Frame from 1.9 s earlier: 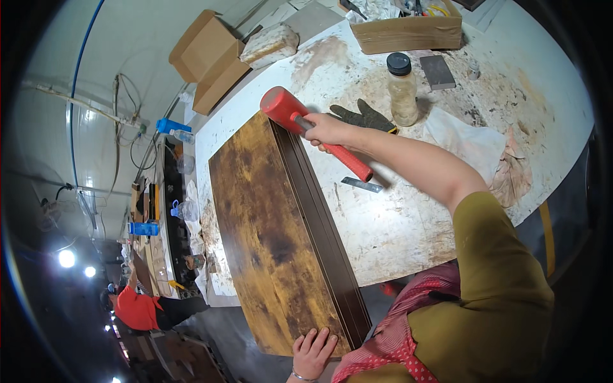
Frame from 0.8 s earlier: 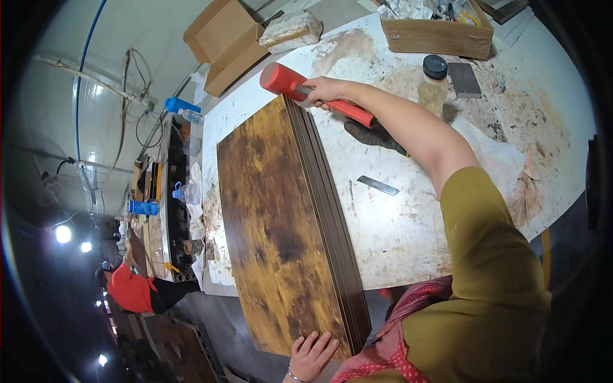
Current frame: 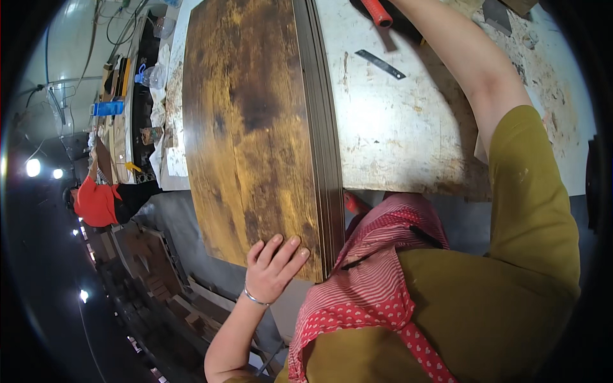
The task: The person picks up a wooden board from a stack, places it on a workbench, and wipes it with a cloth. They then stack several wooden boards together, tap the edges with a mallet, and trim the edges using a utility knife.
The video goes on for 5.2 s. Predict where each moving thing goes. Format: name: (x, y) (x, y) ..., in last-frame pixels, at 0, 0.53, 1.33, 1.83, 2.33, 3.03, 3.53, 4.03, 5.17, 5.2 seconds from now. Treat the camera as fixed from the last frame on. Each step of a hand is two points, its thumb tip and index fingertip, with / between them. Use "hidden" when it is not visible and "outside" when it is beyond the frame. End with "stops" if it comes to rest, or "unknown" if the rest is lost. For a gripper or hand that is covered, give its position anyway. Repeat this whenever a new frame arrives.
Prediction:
red rubber mallet: (376, 11) outside stops
metal utility knife blade: (380, 64) (373, 62) (364, 60) (372, 79) (392, 97) (394, 125) (394, 125) (380, 128) (387, 164) (388, 165)
left hand: (291, 264)/(304, 251) (303, 264)/(307, 241) (320, 269)/(325, 263) (317, 259)/(331, 257) (241, 252)/(232, 208) (205, 189)/(222, 181) (195, 191)/(211, 179) (177, 213)/(177, 187) (319, 250)/(330, 249) (319, 250)/(330, 249)
right hand: outside (337, 73)/(326, 60) (379, 65)/(376, 63) (389, 93)/(388, 82) (391, 120)/(392, 108) (336, 204)/(338, 196) (343, 196)/(345, 185) (365, 154)/(380, 138) (393, 175)/(399, 170) (392, 176)/(398, 172)

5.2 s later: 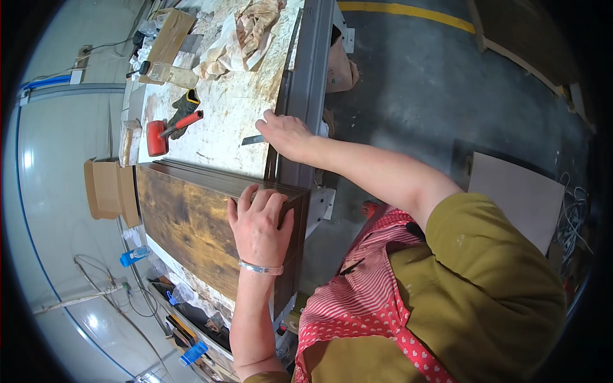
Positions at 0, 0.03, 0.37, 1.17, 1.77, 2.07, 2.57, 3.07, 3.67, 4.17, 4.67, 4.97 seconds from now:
metal utility knife blade: (256, 140) (256, 139) (264, 139) hidden hidden hidden (302, 177) (309, 179) (317, 182) (313, 184) (297, 195) (295, 195)
left hand: (287, 212)/(282, 200) (287, 212)/(282, 200) (287, 211)/(282, 200) (272, 283)/(277, 273) (277, 281)/(284, 274) (282, 283)/(290, 278) (303, 305)/(302, 302) (312, 327)/(311, 321) (254, 220)/(233, 189) (243, 213)/(223, 185) stops
right hand: (270, 136)/(268, 130) (270, 137)/(268, 131) (279, 139)/(272, 133) (291, 179)/(301, 184) (286, 177)/(298, 184) (297, 177)/(302, 181) (313, 203)/(304, 188) (330, 181)/(319, 174) (319, 188)/(321, 192) (315, 187)/(320, 191) (305, 201)/(310, 205) (306, 197)/(310, 199)

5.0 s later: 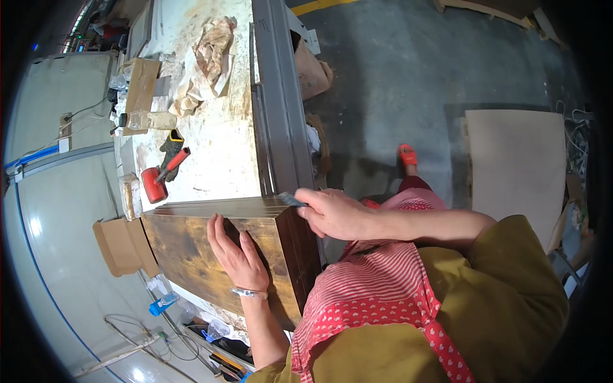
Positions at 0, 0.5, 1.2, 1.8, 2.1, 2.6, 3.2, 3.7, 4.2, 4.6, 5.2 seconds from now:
metal utility knife blade: (293, 201) (300, 190) (295, 188) (291, 176) (278, 206) (276, 206) (285, 201) (291, 191) (286, 200) (295, 194) (314, 179)
right hand: (305, 201)/(309, 202) (307, 201)/(312, 200) (295, 204)/(302, 208) (290, 189)/(299, 196) (286, 212)/(299, 222) (283, 211)/(297, 220) (296, 208)/(307, 213) (300, 197)/(311, 206) (293, 208)/(304, 217) (303, 199)/(314, 209) (320, 191)/(324, 199)

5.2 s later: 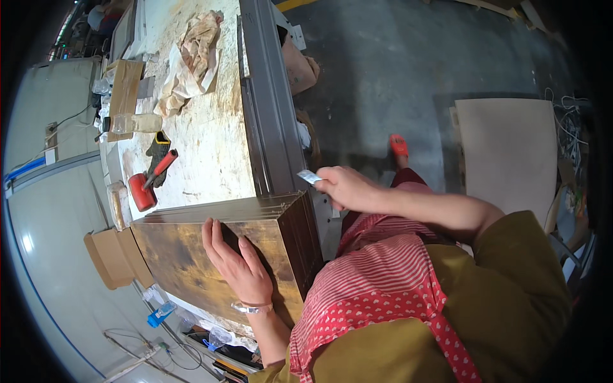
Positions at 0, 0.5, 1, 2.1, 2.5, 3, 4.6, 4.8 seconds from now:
metal utility knife blade: (311, 178) (306, 184) (289, 202) (287, 170) (305, 187) (281, 204) (289, 193) (315, 183)
right hand: (319, 190)/(322, 198) (314, 189)/(319, 196) (305, 203)/(308, 210) (291, 190)/(303, 197) (323, 192)/(320, 197) (294, 211)/(304, 217) (301, 199)/(311, 208) (322, 191)/(331, 197)

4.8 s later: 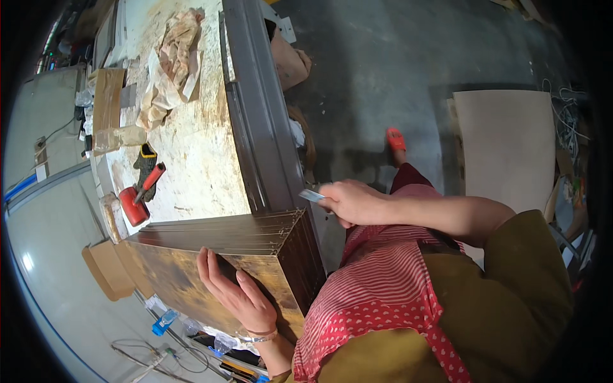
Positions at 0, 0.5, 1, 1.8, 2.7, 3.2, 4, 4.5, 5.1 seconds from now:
metal utility knife blade: (314, 196) (278, 246) (288, 235) (315, 194) (296, 215) (324, 203) (277, 234) (287, 231) (298, 213)
right hand: (322, 205)/(332, 212) (293, 258)/(313, 252) (306, 230)/(316, 237) (328, 205)/(332, 210) (314, 216)/(316, 219) (332, 200)/(332, 206) (289, 255)/(304, 255) (296, 247)/(304, 252) (310, 225)/(324, 235)

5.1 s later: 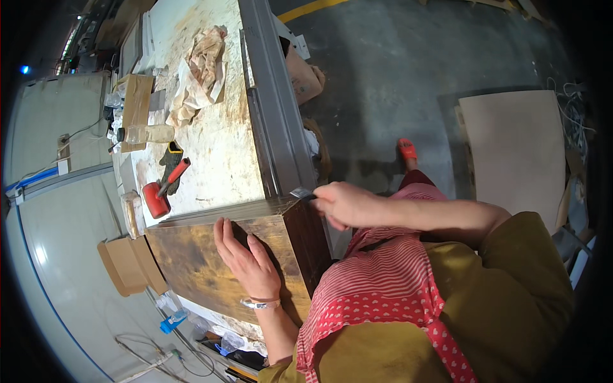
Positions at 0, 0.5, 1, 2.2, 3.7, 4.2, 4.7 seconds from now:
metal utility knife blade: (305, 194) (301, 187) (350, 172) (379, 144) (370, 169) (360, 193) hidden
left hand: (247, 238)/(227, 221) (247, 240)/(226, 223) (275, 236)/(252, 213) (320, 227)/(315, 221) (273, 209)/(273, 208) (178, 312)/(178, 308) (204, 270)/(197, 265)
right hand: (315, 204)/(328, 215) (313, 196)/(323, 207) (355, 178)/(364, 187) (383, 148)/(390, 159) (373, 172)/(382, 181) (358, 196)/(356, 199) (336, 209)/(328, 206)

